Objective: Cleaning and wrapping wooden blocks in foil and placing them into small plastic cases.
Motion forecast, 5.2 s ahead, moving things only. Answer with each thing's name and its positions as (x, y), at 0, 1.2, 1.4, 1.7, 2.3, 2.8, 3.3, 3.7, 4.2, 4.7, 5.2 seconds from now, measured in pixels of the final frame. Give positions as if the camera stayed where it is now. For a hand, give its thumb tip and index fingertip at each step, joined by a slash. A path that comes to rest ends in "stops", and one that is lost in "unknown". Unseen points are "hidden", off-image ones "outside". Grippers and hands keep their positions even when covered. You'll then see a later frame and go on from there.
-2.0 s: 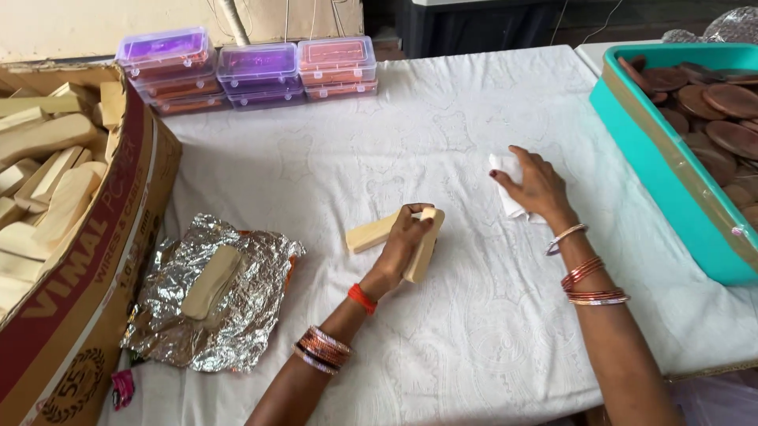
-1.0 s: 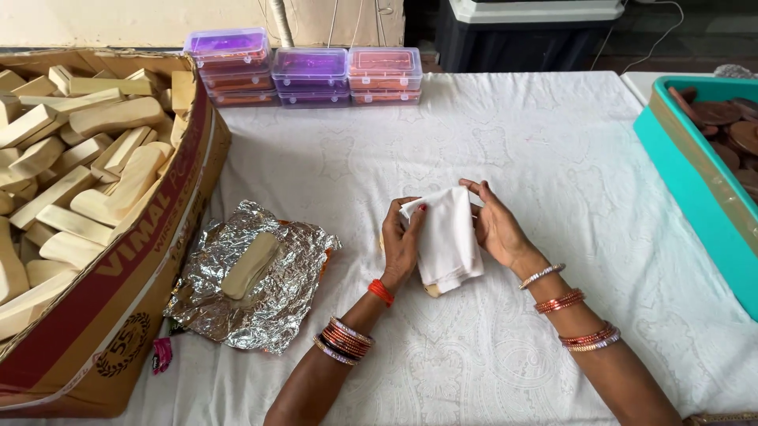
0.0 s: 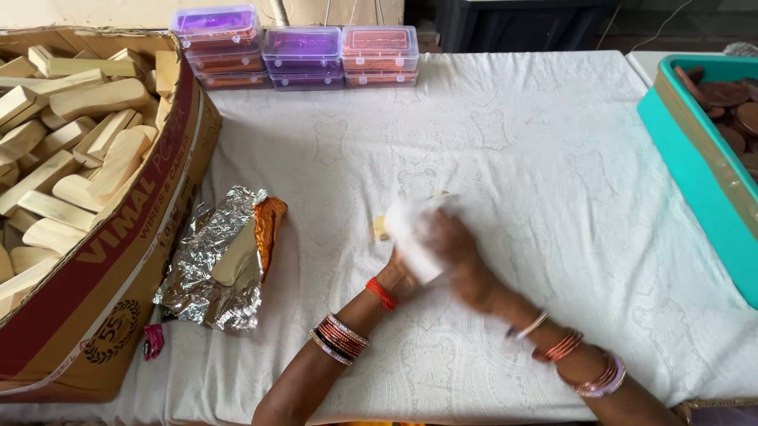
white wiping cloth: (413, 234) (407, 246) (454, 201) (414, 235) (408, 236) (406, 242) (407, 248) (422, 225) (419, 212) (441, 200) (436, 201)
pale rounded wooden block: hidden (444, 199) (447, 241) (439, 197) (441, 194) (436, 196) (436, 195) (431, 222) (425, 256) (436, 251) (437, 246)
left hand: (429, 214)/(445, 214) (414, 222)/(444, 209) (440, 219)/(460, 216) (430, 210)/(450, 203) (438, 214)/(455, 214) (442, 217)/(457, 218) (423, 225)/(446, 216) (445, 216)/(458, 216) (429, 209)/(451, 210) (433, 206)/(456, 209) (421, 201)/(453, 206)
right hand: (439, 261)/(436, 228) (415, 284)/(393, 258) (459, 230)/(451, 194) (425, 277)/(413, 235) (429, 272)/(414, 235) (428, 274)/(413, 238) (428, 282)/(408, 248) (429, 267)/(412, 239) (437, 258)/(420, 226) (439, 252)/(428, 216) (446, 244)/(432, 208)

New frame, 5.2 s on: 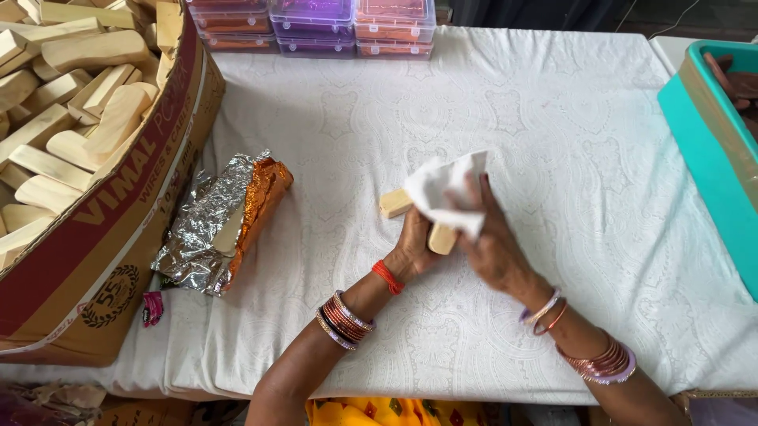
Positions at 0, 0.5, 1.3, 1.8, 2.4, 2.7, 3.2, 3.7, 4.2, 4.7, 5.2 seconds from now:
white wiping cloth: (448, 189) (445, 187) (435, 193) (432, 203) (459, 180) (424, 212) (429, 206) (494, 179) (459, 179) (441, 218) (429, 199)
pale rounded wooden block: (444, 235) (443, 236) (439, 234) (436, 244) (449, 228) (453, 228) (461, 227) (469, 226) (464, 220) (472, 223) (456, 225)
left hand: (429, 189)/(462, 195) (424, 187)/(460, 196) (432, 204)/(454, 192) (443, 198)/(463, 200) (444, 194)/(460, 193) (452, 202)/(466, 204) (454, 198)/(469, 206) (463, 208)/(476, 205) (439, 193)/(445, 181) (418, 192)/(445, 195) (414, 190)/(444, 192)
right hand: (455, 235)/(443, 196) (452, 234)/(446, 195) (452, 228)/(443, 194) (456, 239)/(437, 209) (467, 220)/(457, 188) (441, 257)/(424, 224) (446, 247)/(427, 219) (511, 196)/(492, 203) (463, 234)/(459, 213) (479, 216)/(466, 201) (445, 250)/(455, 200)

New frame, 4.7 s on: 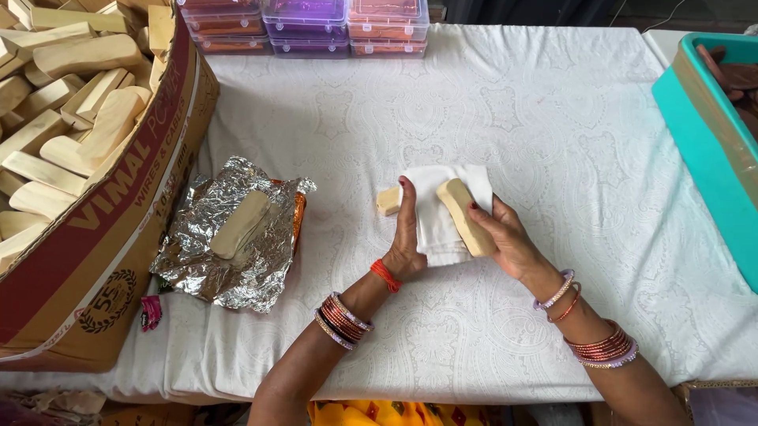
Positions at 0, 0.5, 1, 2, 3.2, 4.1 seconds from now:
white wiping cloth: (436, 213) (424, 195) (450, 198) (470, 244) (434, 214) (466, 237)
pale rounded wooden block: (467, 218) (450, 220) (504, 212) (505, 185) (455, 214) (499, 198)
left hand: (412, 188)/(440, 191) (409, 186)/(439, 188) (428, 192)/(445, 195) (474, 234)/(482, 224) (434, 208)/(461, 206) (439, 207)/(455, 215)
right hand: (473, 210)/(460, 196) (441, 245)/(449, 195) (513, 187)/(508, 177) (488, 213)/(507, 174) (465, 235)/(472, 194) (495, 198)/(502, 168)

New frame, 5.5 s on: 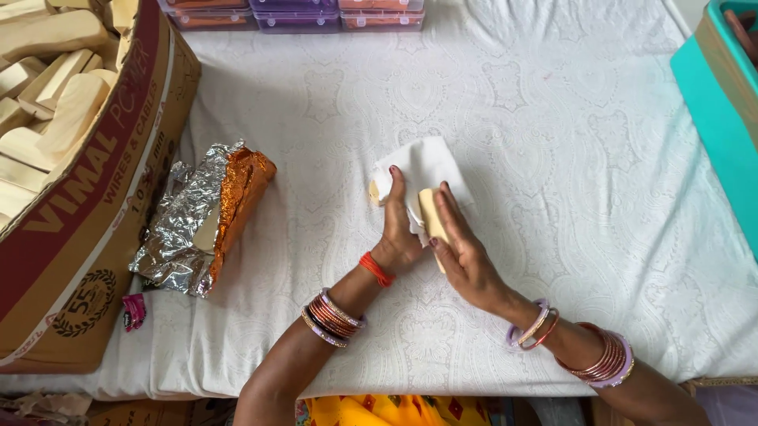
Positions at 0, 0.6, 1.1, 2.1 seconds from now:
white wiping cloth: (422, 173) (428, 169) (428, 169) (487, 231)
pale rounded wooden block: (434, 222) (438, 214) (441, 219) (532, 165)
left hand: (402, 173)/(438, 179) (407, 172)/(441, 177) (409, 172)/(447, 181) (465, 200)/(481, 209)
right hand: (442, 234)/(449, 187) (444, 234)/(444, 184) (449, 229)/(447, 184) (535, 167)/(550, 129)

